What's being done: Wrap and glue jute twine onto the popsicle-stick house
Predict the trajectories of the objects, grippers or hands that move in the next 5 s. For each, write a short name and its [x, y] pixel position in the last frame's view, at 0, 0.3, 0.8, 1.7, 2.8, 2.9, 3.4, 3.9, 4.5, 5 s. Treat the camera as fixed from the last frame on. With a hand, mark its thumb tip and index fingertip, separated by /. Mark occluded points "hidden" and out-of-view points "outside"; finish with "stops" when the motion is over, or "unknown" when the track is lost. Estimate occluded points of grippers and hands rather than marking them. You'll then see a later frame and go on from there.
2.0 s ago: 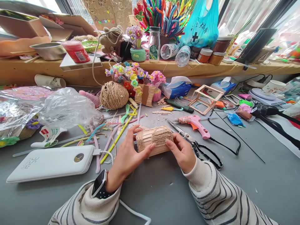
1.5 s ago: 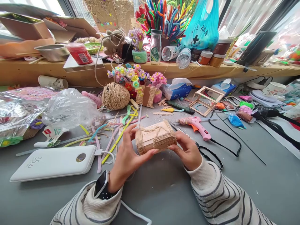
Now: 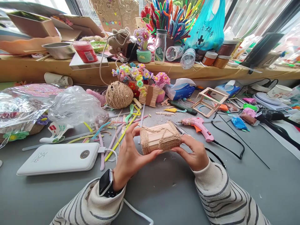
twine-wrapped popsicle-stick house: [160, 138] [159, 139] [161, 148] [161, 144] [160, 150] [160, 150] [159, 142] [163, 143] [164, 147] [164, 147]
left hand: [158, 150]/[139, 122] [160, 153]/[139, 126] [160, 161]/[145, 149] [162, 161]/[146, 135] [157, 161]/[140, 141] [158, 161]/[140, 141] [157, 157]/[136, 129] [160, 155]/[149, 136] [159, 155]/[162, 156] [157, 154]/[163, 156]
right hand: [173, 147]/[173, 146] [173, 146]/[171, 145] [179, 147]/[175, 148] [177, 151]/[176, 147] [182, 150]/[177, 151] [182, 150]/[177, 151] [172, 151]/[173, 147] [187, 143]/[186, 135] [178, 146]/[176, 143] [180, 144]/[176, 145]

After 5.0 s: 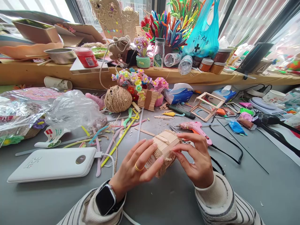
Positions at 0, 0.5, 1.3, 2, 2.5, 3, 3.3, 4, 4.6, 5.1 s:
twine-wrapped popsicle-stick house: [162, 152] [164, 152] [157, 142] stops
left hand: [156, 159]/[161, 161] [158, 160]/[163, 162] [157, 155]/[144, 134] [151, 139]/[140, 129] [153, 142]/[141, 129] [151, 141]/[139, 128] [150, 140]/[138, 129] [151, 141]/[138, 129] stops
right hand: [178, 149]/[174, 150] [186, 143]/[184, 141] [194, 138]/[195, 138] [163, 143]/[161, 142] [165, 140]/[162, 144] [167, 139]/[162, 148] [167, 141]/[160, 145] [168, 140]/[159, 142] [164, 144]/[160, 142] [166, 142]/[159, 141]

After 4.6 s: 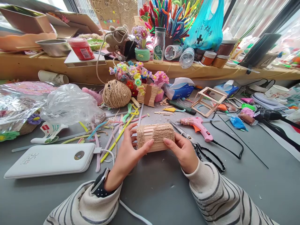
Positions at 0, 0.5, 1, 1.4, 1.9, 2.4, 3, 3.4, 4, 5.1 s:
twine-wrapped popsicle-stick house: [156, 137] [155, 137] [155, 123] [156, 127] [155, 127] [155, 127] [155, 126] [151, 130] [153, 135] [151, 134]
pink hot glue gun: [197, 125] [197, 125] [197, 125] [197, 125] [197, 125] [197, 125] [197, 125] [197, 125] [196, 124] [196, 117]
left hand: [152, 139]/[138, 124] [152, 139]/[139, 125] [158, 132]/[147, 112] [158, 136]/[152, 118] [157, 136]/[150, 117] [157, 136]/[150, 117] [157, 136]/[149, 116] [152, 137]/[136, 116] [147, 135]/[138, 124] [149, 137]/[140, 121]
right hand: [164, 139]/[160, 137] [166, 137]/[159, 136] [154, 166]/[147, 159] [182, 135]/[178, 133] [181, 134]/[179, 133] [184, 137]/[180, 138] [178, 141]/[176, 140] [185, 135]/[183, 132] [197, 127]/[202, 134] [192, 124]/[196, 127]

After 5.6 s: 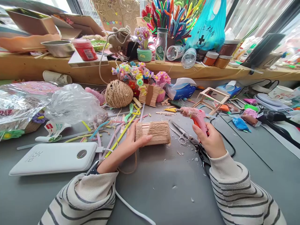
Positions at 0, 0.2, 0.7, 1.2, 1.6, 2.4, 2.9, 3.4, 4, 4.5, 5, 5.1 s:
pink hot glue gun: [196, 117] [196, 117] [196, 117] [197, 117] [192, 117] [193, 116] [214, 109] [233, 108] [218, 112] [211, 113] [206, 116] [205, 117]
right hand: [192, 125]/[196, 128] [192, 126]/[196, 128] [191, 126]/[195, 128] [192, 125]/[196, 128] [177, 137]/[188, 129] [175, 134]/[188, 128] [191, 127]/[207, 123] [211, 120]/[222, 121] [206, 121]/[214, 121] [201, 126]/[207, 123] [193, 129]/[202, 124] [192, 129]/[201, 124]

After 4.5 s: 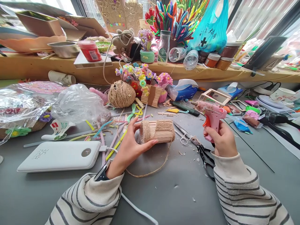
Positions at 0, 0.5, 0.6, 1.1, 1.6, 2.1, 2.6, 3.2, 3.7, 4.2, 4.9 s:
pink hot glue gun: [212, 114] [208, 117] [206, 117] [200, 124] [194, 128] [193, 128] [192, 128] [192, 127] [193, 127] [194, 128] [196, 127]
right hand: [203, 126]/[208, 123] [194, 129]/[203, 124] [193, 130]/[203, 124] [188, 133]/[198, 126] [186, 135]/[194, 126] [187, 135]/[194, 125] [186, 136]/[194, 127] [187, 135]/[196, 124] [187, 135]/[194, 129] [188, 135]/[195, 126] [191, 134]/[198, 124]

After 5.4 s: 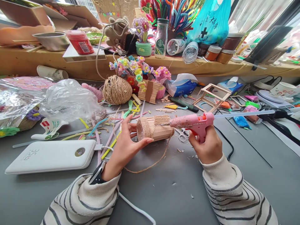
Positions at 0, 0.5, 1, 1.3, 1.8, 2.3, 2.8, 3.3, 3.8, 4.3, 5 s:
pink hot glue gun: [195, 123] [198, 123] [198, 123] [199, 123] [200, 123] [203, 123] [204, 123] [204, 123] [206, 124] [206, 126] [205, 129]
right hand: [191, 131]/[197, 123] [192, 131]/[199, 123] [194, 132]/[200, 121] [195, 132]/[201, 120] [197, 132]/[203, 121] [198, 131]/[205, 123] [200, 132]/[205, 125] [201, 133]/[206, 126] [203, 133]/[207, 124] [206, 134]/[210, 124] [208, 135]/[211, 124]

